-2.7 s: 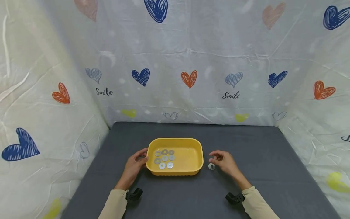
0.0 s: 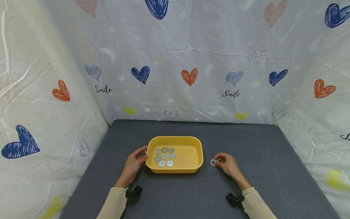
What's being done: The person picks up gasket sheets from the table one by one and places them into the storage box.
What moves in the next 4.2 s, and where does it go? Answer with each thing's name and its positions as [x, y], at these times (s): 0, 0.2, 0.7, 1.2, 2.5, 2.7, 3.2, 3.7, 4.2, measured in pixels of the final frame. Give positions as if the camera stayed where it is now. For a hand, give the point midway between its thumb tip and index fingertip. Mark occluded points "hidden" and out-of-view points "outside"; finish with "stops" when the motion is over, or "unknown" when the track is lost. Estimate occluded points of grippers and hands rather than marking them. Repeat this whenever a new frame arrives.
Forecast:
round silver metal gasket: [213, 162] [213, 162] [213, 159] [212, 157] [204, 149] [202, 149] [190, 147] [183, 147] [180, 147]
right hand: [203, 159] [203, 159] [203, 155] [202, 154] [193, 146] [192, 145] [181, 143] [175, 143] [172, 144]

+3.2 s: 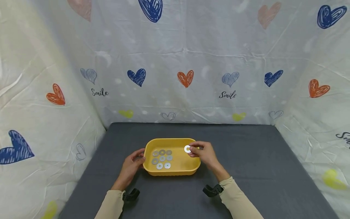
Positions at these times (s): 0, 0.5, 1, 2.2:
round silver metal gasket: [188, 149] [181, 149] [178, 149] [175, 154]
right hand: [179, 145] [172, 145] [169, 146] [166, 150]

